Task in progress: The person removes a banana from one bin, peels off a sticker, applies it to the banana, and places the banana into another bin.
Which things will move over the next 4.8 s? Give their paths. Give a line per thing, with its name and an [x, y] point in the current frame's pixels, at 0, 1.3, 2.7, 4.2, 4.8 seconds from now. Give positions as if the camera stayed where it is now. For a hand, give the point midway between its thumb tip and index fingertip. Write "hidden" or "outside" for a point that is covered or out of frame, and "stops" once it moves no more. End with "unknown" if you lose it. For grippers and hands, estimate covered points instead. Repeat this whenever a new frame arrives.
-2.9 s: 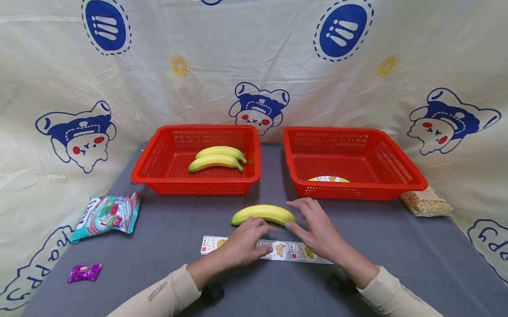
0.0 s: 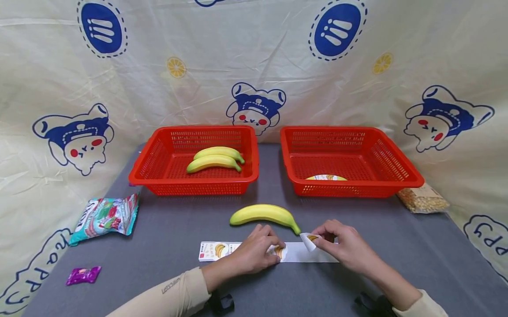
white banana-print sticker: [310, 241] [271, 231] [264, 209] stops
left hand: [292, 250] [274, 230] [263, 209] stops
right hand: [319, 239] [287, 228] [280, 211] [277, 208] [280, 212]

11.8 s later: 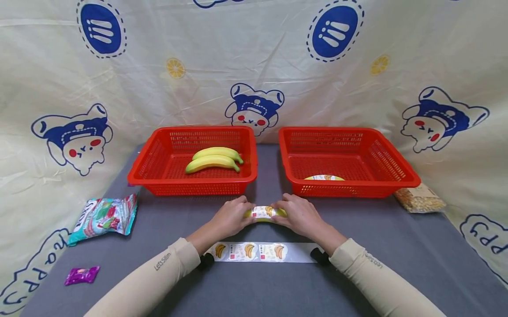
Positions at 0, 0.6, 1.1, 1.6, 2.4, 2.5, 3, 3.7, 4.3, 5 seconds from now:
yellow banana: [264, 214] [263, 214] [263, 214] [263, 214] [265, 215] [265, 215] [265, 215] [301, 180] [327, 156] [325, 166]
white banana-print sticker: [264, 211] [263, 211] [264, 212] [264, 213] [265, 213] [265, 213] [265, 213] [297, 177] [324, 153] [323, 163]
left hand: [265, 213] [264, 212] [264, 213] [255, 215] [255, 216] [255, 216] [256, 216] [285, 184] [314, 157] [319, 168]
right hand: [281, 213] [275, 213] [279, 213] [279, 214] [326, 197] [338, 193] [356, 182] stops

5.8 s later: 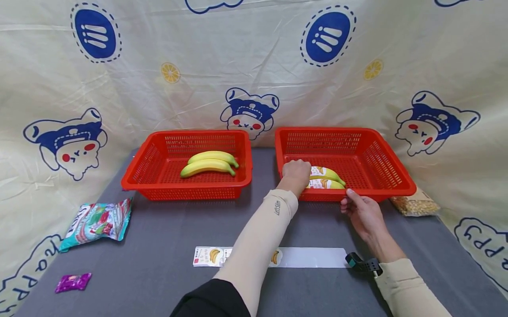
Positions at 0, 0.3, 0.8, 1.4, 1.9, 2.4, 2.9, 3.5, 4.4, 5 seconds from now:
yellow banana: [208, 166] [208, 166] [208, 166] [208, 166] [208, 166] [208, 166] [208, 166] [209, 163] [211, 166] [208, 146]
left hand: [314, 176] [314, 175] [312, 161] [280, 176] [231, 170] [206, 160] [201, 155] [208, 161] [208, 166] [201, 153]
right hand: [351, 192] [351, 193] [350, 190] [349, 187] [315, 195] [263, 183] [249, 169] [249, 176] stops

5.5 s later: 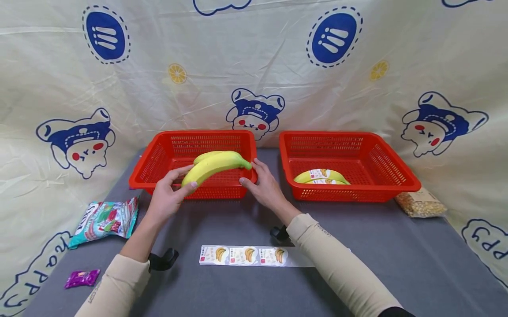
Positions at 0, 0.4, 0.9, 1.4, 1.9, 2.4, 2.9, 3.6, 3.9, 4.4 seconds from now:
yellow banana: [214, 163] [222, 206] [240, 216] [257, 213] stops
left hand: [206, 175] [213, 213] [233, 217] [253, 213] [249, 210] [242, 231] [260, 252] stops
right hand: [255, 171] [255, 171] [255, 171] [255, 171] [258, 170] [265, 208] [282, 246] [284, 253] stops

